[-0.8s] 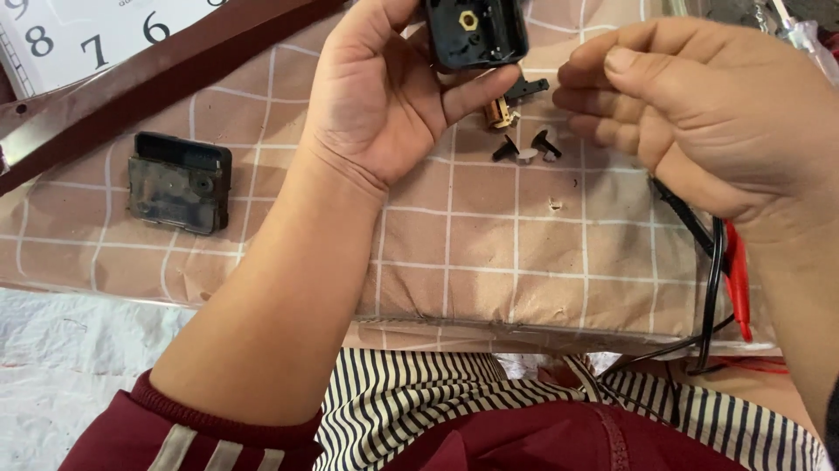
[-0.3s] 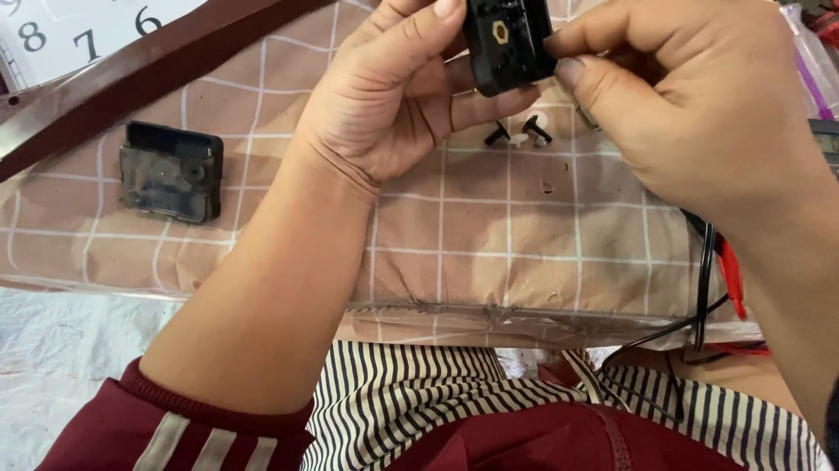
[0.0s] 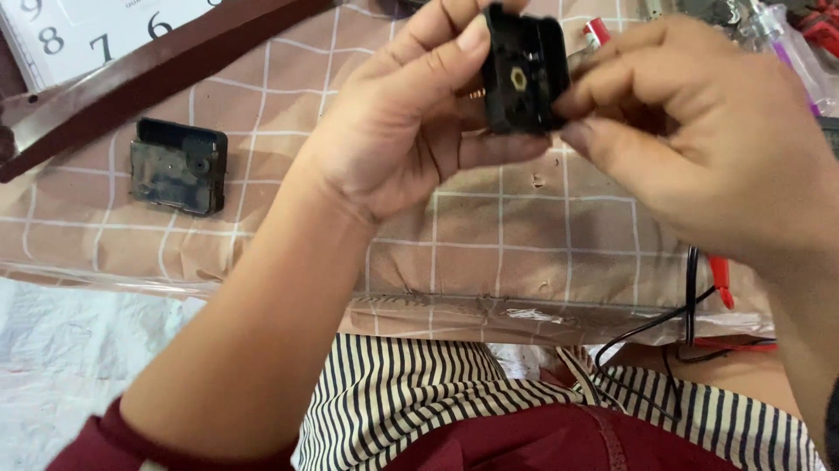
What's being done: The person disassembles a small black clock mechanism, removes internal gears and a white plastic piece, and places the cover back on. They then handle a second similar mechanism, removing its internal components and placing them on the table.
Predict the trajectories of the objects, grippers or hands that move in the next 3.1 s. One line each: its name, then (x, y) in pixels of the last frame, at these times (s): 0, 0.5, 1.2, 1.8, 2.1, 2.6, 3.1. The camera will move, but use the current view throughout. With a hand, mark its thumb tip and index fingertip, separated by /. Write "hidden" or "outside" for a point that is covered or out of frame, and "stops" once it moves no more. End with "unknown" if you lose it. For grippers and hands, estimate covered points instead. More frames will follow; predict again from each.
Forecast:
open black clock mechanism casing with brass nut: (523, 73) (570, 135) (596, 152) hidden hidden hidden hidden
black clock mechanism with translucent cover: (178, 166) (178, 166) (178, 166) (393, 124) (431, 125) (461, 120) (477, 135)
wall clock with dark red frame: (105, 26) (105, 26) (105, 26) (105, 26) (105, 26) outside outside
left hand: (471, 40)/(508, 4) (528, 122)/(546, 67) (247, 170)/(112, 79) (424, 176)/outside (488, 198)/(420, 4) (151, 74)/(121, 25) (155, 44)/outside
right hand: (588, 138)/(575, 117) (626, 187)/(618, 167) (667, 181)/(656, 164) (525, 107)/(471, 97) (479, 125)/(448, 108) (499, 133)/(478, 87) (501, 144)/(489, 106)

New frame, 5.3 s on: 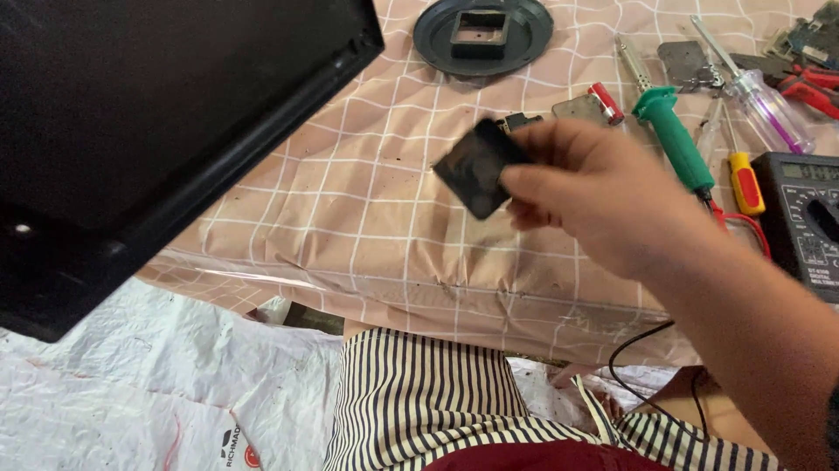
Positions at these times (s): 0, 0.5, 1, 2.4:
black clock mechanism with translucent cover: (484, 167) (559, 68) (624, 69) (687, 105)
wall clock with dark red frame: hidden hidden (85, 96) (300, 133)
right hand: (516, 179)/(500, 152) (616, 81)/(563, 59) (667, 79)/(616, 65) (730, 116)/(713, 86)

